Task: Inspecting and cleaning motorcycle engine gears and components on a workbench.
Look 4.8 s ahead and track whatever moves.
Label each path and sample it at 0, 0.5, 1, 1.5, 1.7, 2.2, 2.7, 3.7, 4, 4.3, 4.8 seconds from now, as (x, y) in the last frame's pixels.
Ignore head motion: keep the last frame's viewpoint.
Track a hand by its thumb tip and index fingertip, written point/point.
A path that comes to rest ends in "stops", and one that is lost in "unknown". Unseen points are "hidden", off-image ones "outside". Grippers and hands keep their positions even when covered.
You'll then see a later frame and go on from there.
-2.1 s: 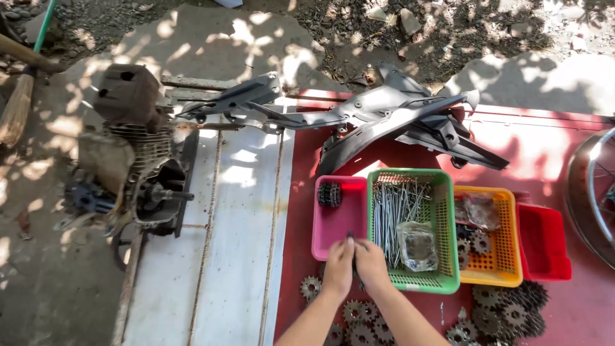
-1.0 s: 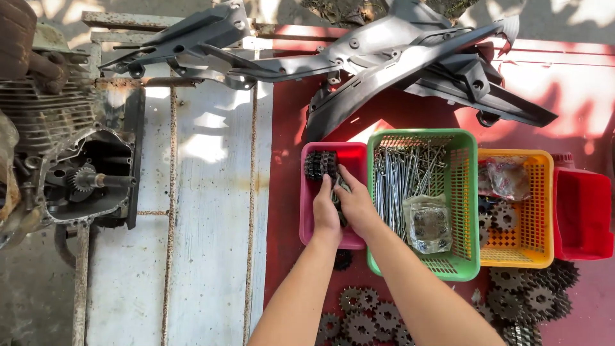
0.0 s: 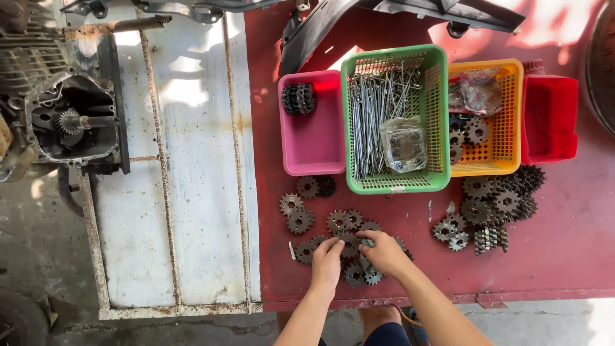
grey-green cleaning rag: (366, 252) (364, 246) (360, 249) (360, 253) (358, 253) (357, 253) (351, 260) (346, 262) (363, 278) (363, 325) (431, 333)
rusty brown metal sprocket: (349, 246) (349, 246) (349, 246) (349, 246) (349, 246) (349, 246) (339, 254) (333, 251) (335, 268) (324, 312) outside
left hand: (339, 244)/(340, 239) (342, 235)/(337, 235) (328, 238)/(331, 247) (327, 241)/(329, 249) (328, 241)/(330, 249) (330, 239)/(331, 245) (329, 246)/(333, 249) (329, 233)/(345, 224) (339, 249)/(344, 230) (346, 281)/(346, 251) (403, 321)/(411, 300)
right hand: (364, 249)/(358, 237) (361, 243)/(356, 231) (358, 246)/(354, 233) (357, 251)/(353, 235) (355, 250)/(353, 236) (355, 251)/(352, 236) (349, 256)/(346, 243) (349, 273)/(343, 243) (363, 294)/(355, 260) outside/(374, 333) outside/(404, 289)

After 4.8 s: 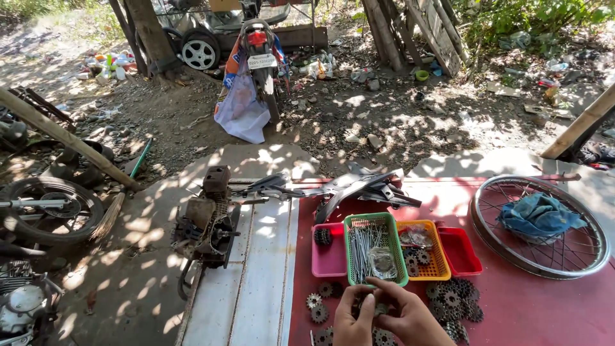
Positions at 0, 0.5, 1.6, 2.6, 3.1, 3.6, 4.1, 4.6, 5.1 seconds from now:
rusty brown metal sprocket: (359, 304) (360, 294) (366, 289) (368, 287) (369, 291) (365, 288) (368, 290) (367, 286) (367, 299)
left hand: (369, 298)/(371, 290) (368, 295)/(360, 276) (353, 287)/(367, 272) (353, 282)/(372, 265) (356, 286)/(376, 269) (352, 287)/(371, 269) (355, 284)/(377, 268) stops
right hand: (372, 321)/(366, 280) (375, 307)/(376, 299) (370, 315)/(366, 299) (373, 315)/(367, 290) (373, 313)/(369, 289) (371, 321)/(362, 296) (378, 312)/(369, 288) (373, 314)/(366, 291) (375, 308)/(368, 286)

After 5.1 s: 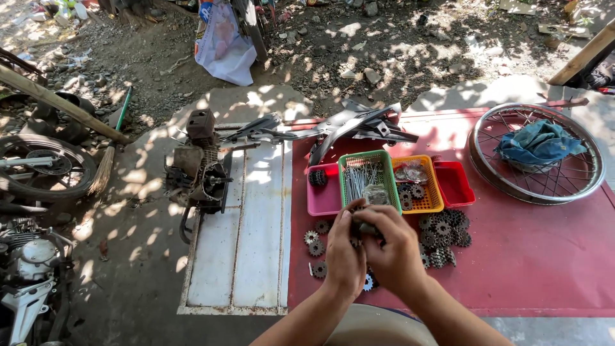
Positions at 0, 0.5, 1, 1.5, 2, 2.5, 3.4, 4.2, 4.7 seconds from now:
grey-green cleaning rag: (367, 230) (374, 229) (373, 218) (380, 219) (353, 243) (368, 215) (394, 219) (389, 241) (384, 244)
rusty brown metal sprocket: (356, 229) (357, 226) (352, 219) (338, 216) (346, 214) (354, 224) (370, 227) (369, 236) (366, 231)
left hand: (345, 212)/(364, 198) (342, 213)/(370, 198) (334, 205)/(362, 193) (322, 198)/(343, 188) (335, 205)/(356, 191) (342, 206)/(366, 192) (356, 221)/(379, 199) (360, 222)/(373, 191) (357, 223)/(361, 192)
right hand: (363, 236)/(356, 216) (366, 235)/(361, 214) (367, 227)/(365, 207) (367, 230)/(370, 211) (347, 240)/(344, 218) (364, 222)/(361, 205) (384, 228)/(378, 208) (375, 242)/(365, 222) (373, 245)/(365, 223)

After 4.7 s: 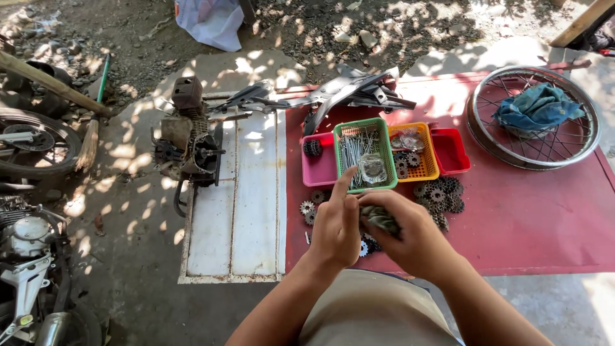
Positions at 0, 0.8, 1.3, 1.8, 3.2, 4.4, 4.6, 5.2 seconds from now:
grey-green cleaning rag: (381, 220) (401, 189) (391, 201) (386, 210) (365, 204) (388, 191) (391, 198) (395, 194)
rusty brown metal sprocket: (362, 207) (357, 199) (371, 211) hidden (339, 212) (369, 199) (370, 206) (373, 211)
left hand: (353, 201)/(357, 166) (364, 208)/(373, 189) (369, 218)/(375, 211) (363, 216)/(369, 210) (340, 218)/(340, 207) (368, 202)/(368, 198) (365, 208)/(365, 208) (370, 214)/(371, 210)
right hand: (369, 221)/(361, 199) (390, 197)/(386, 170) (385, 209)/(372, 188) (380, 218)/(364, 192) (355, 215)/(351, 195) (382, 195)/(369, 184) (385, 207)/(373, 200) (386, 196)/(375, 182)

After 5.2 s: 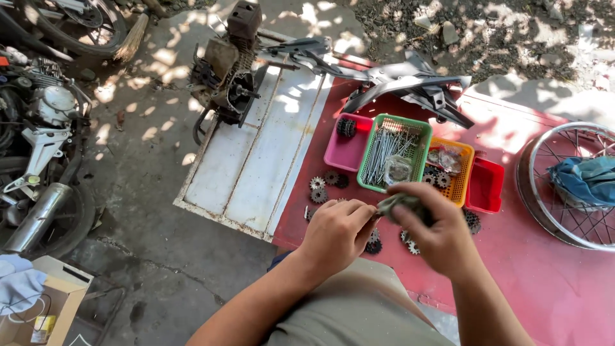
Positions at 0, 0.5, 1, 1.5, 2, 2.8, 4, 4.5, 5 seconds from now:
grey-green cleaning rag: (405, 208) (407, 211) (391, 218) (386, 227) (396, 220) (397, 213) (408, 221) (393, 233) (400, 224)
rusty brown metal sprocket: (376, 215) (384, 225) (375, 226) (368, 223) (372, 223) (370, 219) (381, 227) (373, 231) (370, 232)
left hand: (371, 216)/(374, 213) (376, 226)/(375, 228) (368, 229)/(365, 234) (358, 227)/(361, 228) (369, 230)/(375, 220) (357, 223)/(357, 226) (374, 235)/(377, 226) (370, 239)/(369, 234) (373, 237)/(371, 229)
right hand: (395, 206)/(390, 187) (398, 210)/(390, 201) (386, 222)/(379, 212) (377, 228)/(370, 218) (391, 214)/(383, 211) (386, 203)/(380, 202) (400, 214)/(391, 215) (381, 230)/(383, 228) (389, 217)/(382, 222)

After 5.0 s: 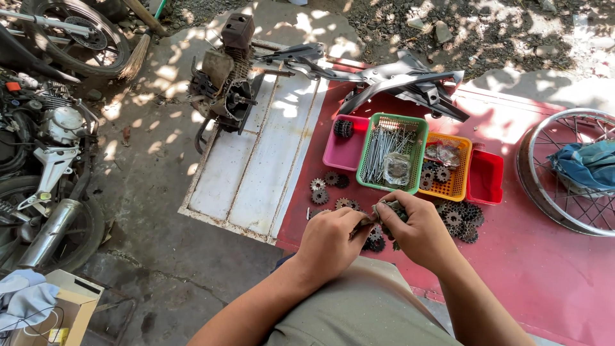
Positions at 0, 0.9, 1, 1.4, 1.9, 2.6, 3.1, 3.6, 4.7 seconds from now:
grey-green cleaning rag: (393, 214) (396, 215) (399, 216) (403, 212) (392, 210) (383, 211) (376, 218) (375, 210) (385, 213)
rusty brown metal sprocket: (364, 224) (363, 226) (365, 226) (362, 224) (365, 221) (361, 216) (348, 216) (353, 217) (353, 212)
left hand: (367, 229)/(365, 221) (372, 232)/(369, 221) (375, 232)/(371, 222) (367, 226)/(366, 219) (372, 225)/(372, 216) (364, 217)/(362, 214) stops
right hand: (382, 208)/(375, 213) (387, 205)/(378, 211) (391, 203)/(382, 209) (387, 208)/(384, 202) (383, 204)/(373, 206) (376, 209)/(364, 200) (375, 213)/(362, 209) (371, 211)/(363, 195) (377, 217)/(373, 203)

